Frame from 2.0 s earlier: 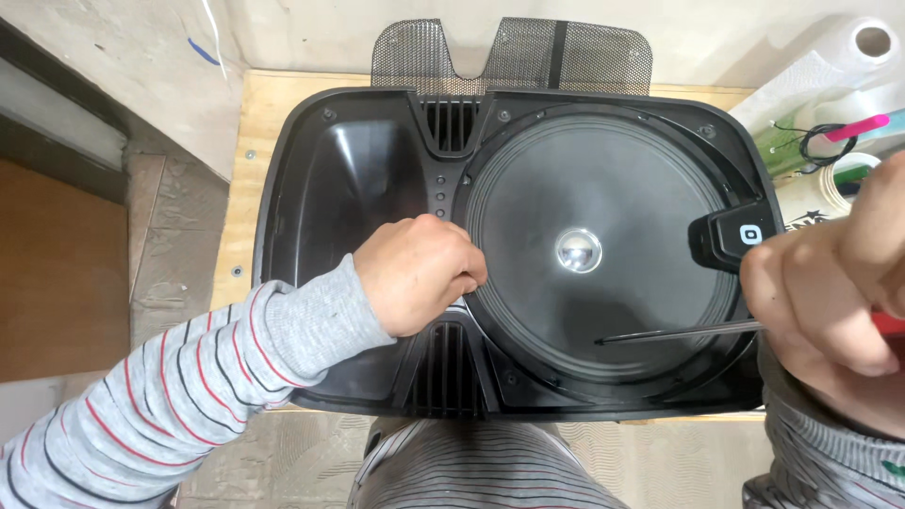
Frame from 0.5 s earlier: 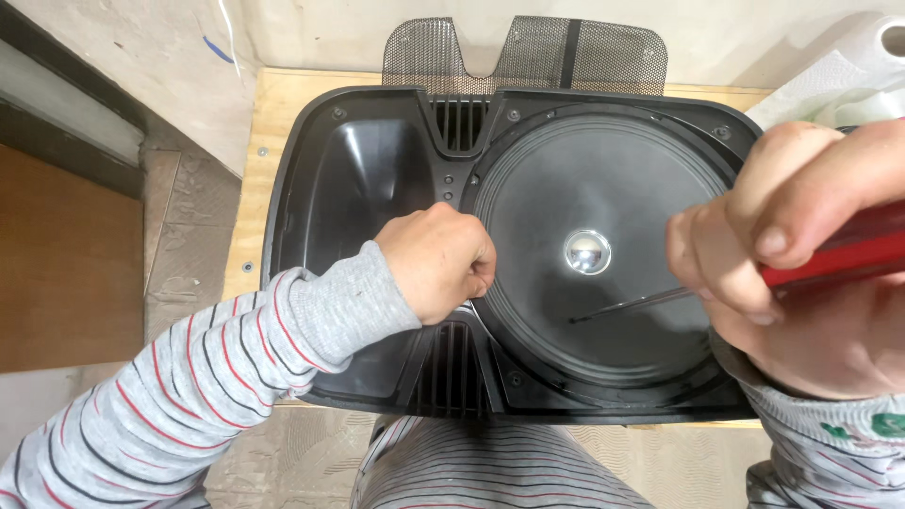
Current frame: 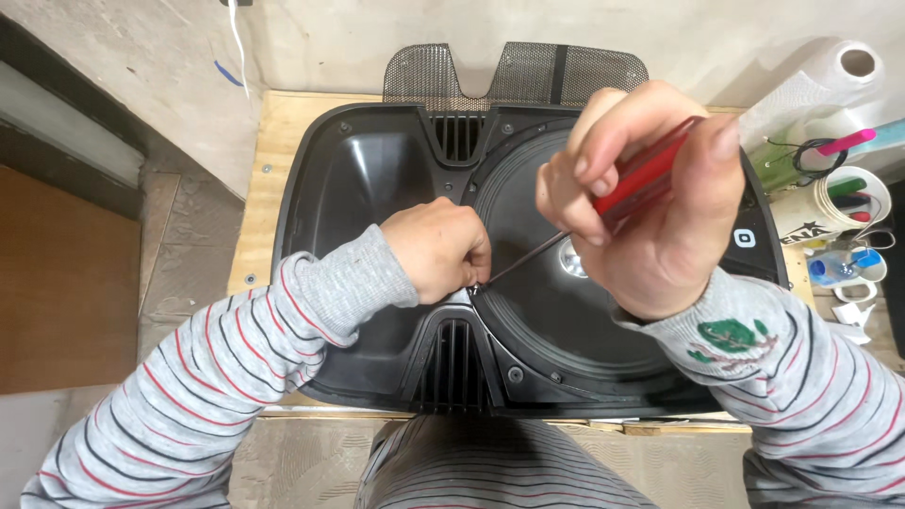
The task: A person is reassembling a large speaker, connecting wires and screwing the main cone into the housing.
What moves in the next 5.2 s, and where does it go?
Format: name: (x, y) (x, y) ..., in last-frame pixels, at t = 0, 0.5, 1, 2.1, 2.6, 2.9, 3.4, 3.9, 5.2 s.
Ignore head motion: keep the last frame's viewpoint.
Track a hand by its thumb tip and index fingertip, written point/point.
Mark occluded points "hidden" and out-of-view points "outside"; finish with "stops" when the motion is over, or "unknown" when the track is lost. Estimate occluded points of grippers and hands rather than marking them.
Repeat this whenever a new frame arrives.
red-handled screwdriver: (611, 198) (595, 203) (576, 195) (555, 197) (545, 215) (548, 220) (543, 220) (511, 199) (540, 206)
left hand: (472, 269)/(478, 284) (461, 267)/(476, 288) (465, 269)/(480, 293) (475, 299)/(488, 288) (485, 295)/(466, 291) (487, 294)/(475, 292) (477, 290)/(483, 289) (474, 288)/(484, 291) (494, 284)/(501, 288)
right hand: (721, 129)/(592, 175) (686, 147)/(570, 185) (671, 142)/(539, 177) (521, 249)/(524, 206) (578, 222)/(527, 199) (559, 254)/(540, 197) (602, 212)/(531, 171) (501, 235)/(471, 140) (538, 228)/(555, 167)

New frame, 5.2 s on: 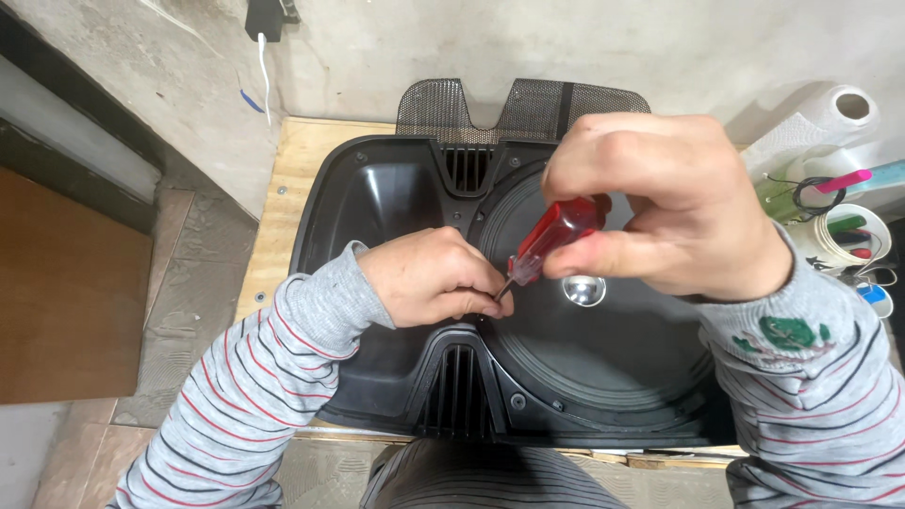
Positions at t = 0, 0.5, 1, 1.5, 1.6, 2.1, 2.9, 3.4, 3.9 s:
red-handled screwdriver: (549, 240) (532, 242) (525, 245) (531, 248) (531, 246) (536, 246) (541, 248) (540, 246) (540, 255)
left hand: (501, 310)/(508, 314) (508, 314)/(489, 297) (506, 315)/(489, 295) (509, 316)/(494, 297) (509, 315)/(497, 298) (512, 311)/(502, 300) (511, 311)/(505, 301) (515, 306)/(501, 292) (513, 308)/(500, 295)
right hand: (546, 261)/(563, 205) (560, 259)/(520, 190) (557, 234)/(516, 197) (556, 247)/(528, 202) (553, 249)/(532, 199) (559, 275)/(555, 193) (578, 239)/(545, 194) (561, 256)/(561, 195) (584, 233)/(548, 205)

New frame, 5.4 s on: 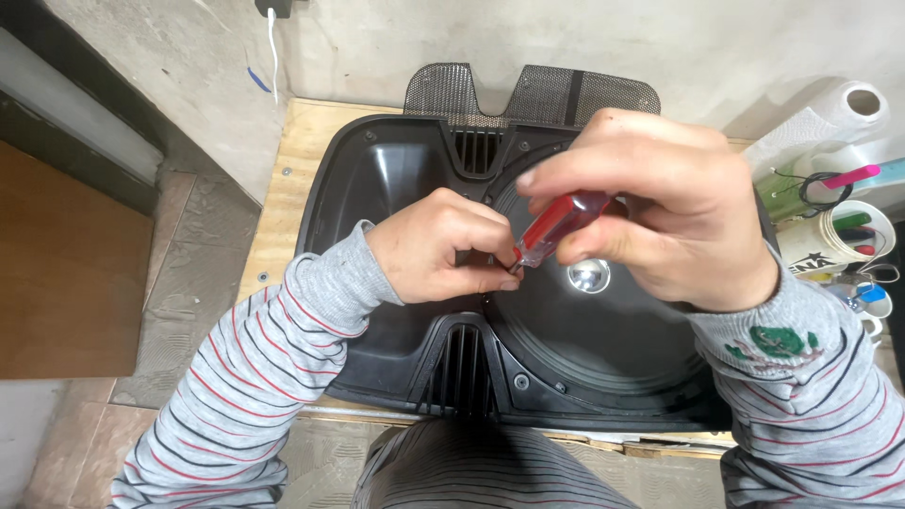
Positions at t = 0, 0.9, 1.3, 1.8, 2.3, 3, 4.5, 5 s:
right hand: (561, 247)/(531, 176) (592, 201)/(525, 148) (592, 211)/(533, 171) (583, 229)/(545, 178) (565, 240)/(569, 182) (594, 213)/(546, 178) (585, 222)/(543, 180) (579, 230)/(556, 180)

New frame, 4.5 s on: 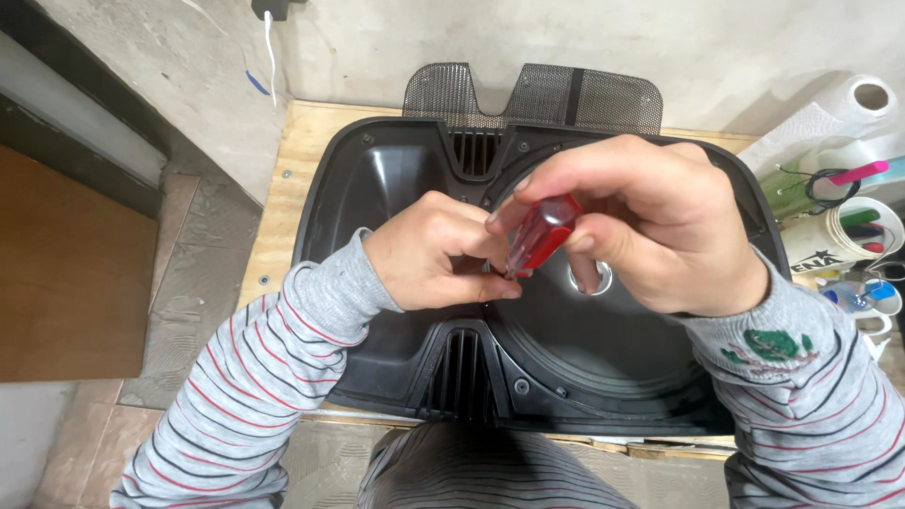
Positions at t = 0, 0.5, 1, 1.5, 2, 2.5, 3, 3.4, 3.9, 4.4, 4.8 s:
right hand: (580, 229)/(538, 185) (574, 236)/(552, 185) (566, 221)/(531, 181) (548, 235)/(553, 167) (580, 210)/(539, 174) (575, 208)/(541, 167) (558, 231)/(553, 171) (564, 240)/(564, 185) (541, 239)/(582, 180) (576, 215)/(532, 161) (566, 237)/(540, 181)

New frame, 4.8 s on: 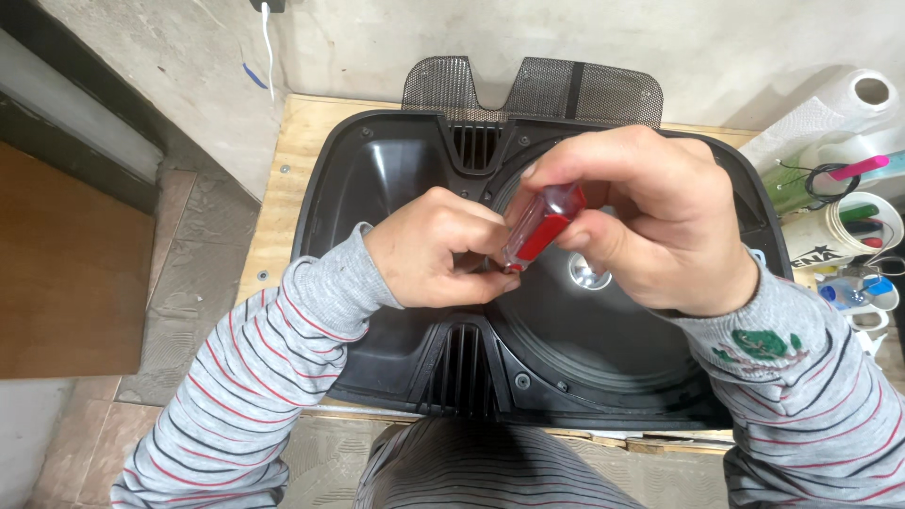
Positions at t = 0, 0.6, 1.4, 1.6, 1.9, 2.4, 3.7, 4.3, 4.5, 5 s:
right hand: (568, 228)/(542, 172) (560, 219)/(548, 167) (546, 240)/(559, 167) (543, 247)/(596, 181) (545, 234)/(546, 153) (528, 255)/(540, 180) (542, 234)/(547, 167) (567, 211)/(534, 158) (567, 223)/(548, 162) (561, 219)/(546, 162)

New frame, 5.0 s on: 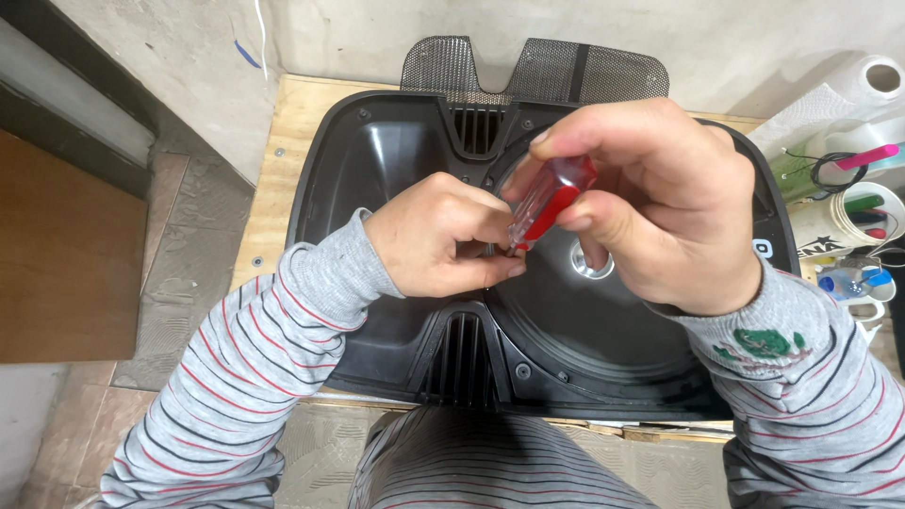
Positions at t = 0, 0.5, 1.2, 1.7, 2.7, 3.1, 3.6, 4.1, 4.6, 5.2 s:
right hand: (573, 204)/(557, 144) (561, 221)/(574, 148) (558, 218)/(558, 154) (580, 200)/(541, 137) (560, 221)/(546, 156) (560, 201)/(555, 132) (550, 216)/(546, 144) (535, 204)/(556, 130) (569, 198)/(520, 155) (564, 208)/(521, 164)

